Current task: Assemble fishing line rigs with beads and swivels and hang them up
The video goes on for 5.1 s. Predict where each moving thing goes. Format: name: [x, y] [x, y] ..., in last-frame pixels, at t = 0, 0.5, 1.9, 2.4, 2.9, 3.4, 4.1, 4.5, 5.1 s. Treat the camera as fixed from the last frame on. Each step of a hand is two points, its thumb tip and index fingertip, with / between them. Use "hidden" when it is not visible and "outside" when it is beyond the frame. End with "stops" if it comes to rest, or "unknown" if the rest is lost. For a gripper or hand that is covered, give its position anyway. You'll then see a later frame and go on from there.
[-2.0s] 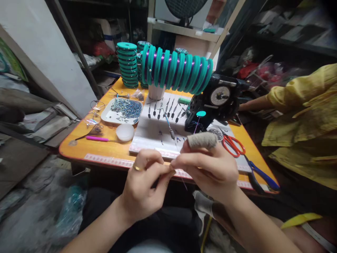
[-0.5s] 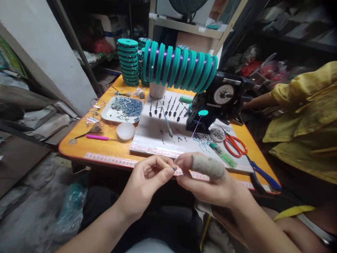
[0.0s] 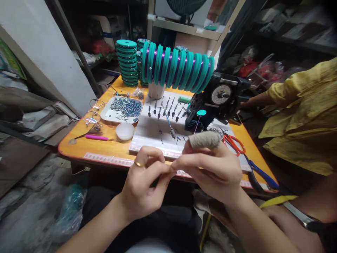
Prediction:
fishing line rig with beads and swivel: [174, 169] [167, 164] [169, 166] [178, 173] [167, 161] [160, 157] [164, 160] [161, 154] [166, 160]
left hand: [167, 169]/[173, 175] [164, 165]/[164, 173] [163, 171]/[167, 171] [171, 175]/[175, 177] [160, 172]/[166, 174] [153, 161]/[159, 163] [161, 162]/[163, 169] [154, 150]/[156, 150] [164, 147]/[164, 150]
right hand: [179, 162]/[173, 169] [182, 160]/[179, 154] [182, 162]/[175, 162] [190, 182]/[184, 188] [169, 152]/[161, 154] [167, 160]/[161, 155] [169, 162]/[166, 162] [169, 157]/[166, 157] [170, 164]/[170, 161]

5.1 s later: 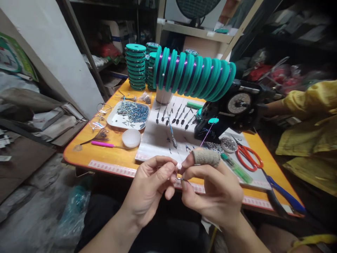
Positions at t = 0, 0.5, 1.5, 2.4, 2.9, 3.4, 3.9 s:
fishing line rig with beads and swivel: [179, 178] [178, 170] [170, 170] [172, 170] [177, 180] [168, 188] [143, 190]
left hand: [177, 163]/[176, 164] [175, 171]/[178, 174] [174, 177]/[175, 158] [159, 180]/[169, 172] [164, 181]/[174, 179] [168, 185]/[168, 188] [142, 184]/[141, 180]
right hand: [182, 181]/[183, 179] [180, 175]/[182, 172] [173, 171]/[174, 167] [175, 171]/[174, 171] [181, 178]/[179, 180] [175, 188]/[172, 194] [155, 189]/[148, 193]

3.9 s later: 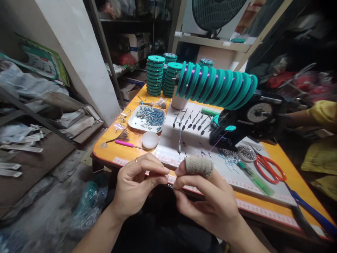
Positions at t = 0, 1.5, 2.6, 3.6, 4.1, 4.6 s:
fishing line rig with beads and swivel: [171, 186] [201, 173] [193, 174] [191, 179] [192, 186] [191, 186]
left hand: [170, 179]/[170, 175] [186, 177]/[194, 164] [187, 173]/[194, 174] [185, 177]/[190, 179] [195, 185]/[192, 188] [188, 182]/[188, 184]
right hand: [178, 186]/[175, 189] [198, 176]/[203, 177] [190, 180]/[195, 175] [191, 182]/[193, 180] [191, 189]/[194, 187] [192, 190]/[194, 187]

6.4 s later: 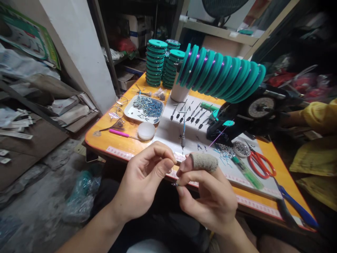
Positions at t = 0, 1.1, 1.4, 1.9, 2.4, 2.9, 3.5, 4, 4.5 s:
fishing line rig with beads and swivel: [175, 183] [167, 170] [191, 163] [196, 167] [189, 173] [188, 173] [187, 174] [174, 183] [130, 183]
pink-handled needle tool: [119, 133] [112, 131] [112, 135] [129, 154] [157, 188] [158, 187] [158, 186] hidden hidden
left hand: [173, 159]/[174, 167] [125, 148]/[128, 137] [129, 154]/[135, 144] [134, 170]/[145, 165] [173, 183]/[183, 178] [172, 181]/[183, 178] [172, 182]/[182, 176] [170, 186]/[170, 186] [123, 194]/[128, 202]
right hand: [179, 186]/[179, 186] [172, 173]/[170, 170] [188, 162]/[190, 163] [193, 166]/[195, 168] [188, 173]/[190, 173] [187, 173]/[191, 174] [186, 175]/[190, 175] [174, 181]/[174, 178] [205, 148]/[201, 147]

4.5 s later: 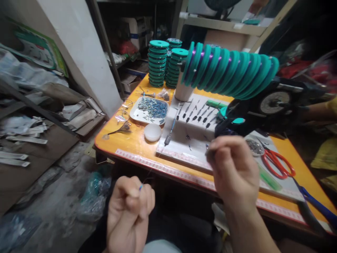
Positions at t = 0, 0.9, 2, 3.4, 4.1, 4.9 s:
fishing line rig with beads and swivel: [141, 187] [158, 183] [158, 179] [167, 171] [172, 177] [162, 179]
blue-handled pliers: [313, 209] [313, 209] [313, 209] [321, 221] [184, 189] [175, 190]
left hand: [135, 198]/[140, 205] [155, 184]/[155, 184] [154, 183]/[149, 185] [169, 171]/[166, 174] [170, 174]/[171, 178] [156, 175]/[157, 188]
right hand: [216, 149]/[211, 149] [167, 180]/[163, 181] [179, 175]/[171, 139] [288, 222]/[312, 194] [180, 202]/[182, 179] [173, 209]/[175, 180]

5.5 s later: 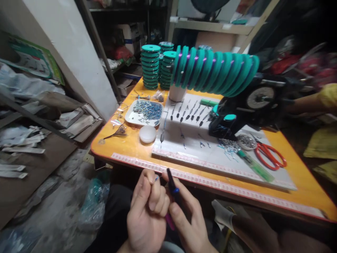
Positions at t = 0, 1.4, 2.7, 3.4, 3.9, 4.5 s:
fishing line rig with beads and swivel: [156, 179] [165, 140] [168, 134] [145, 146] [147, 162] [148, 174]
pink-handled needle tool: [170, 221] hidden hidden [155, 168] [153, 193] [151, 217]
blue-handled pliers: [174, 188] [302, 181] stops
red-handled scissors: [269, 155] [269, 155] [269, 155] [269, 155] [272, 154] [203, 210]
left hand: [148, 176]/[150, 187] [164, 142]/[166, 148] [152, 108]/[156, 142] [139, 144]/[143, 151] unknown
right hand: [168, 210]/[167, 177] [176, 117]/[183, 73] [196, 106]/[170, 113] [182, 105]/[157, 106] [273, 153]/[270, 146] [202, 207]/[198, 184]

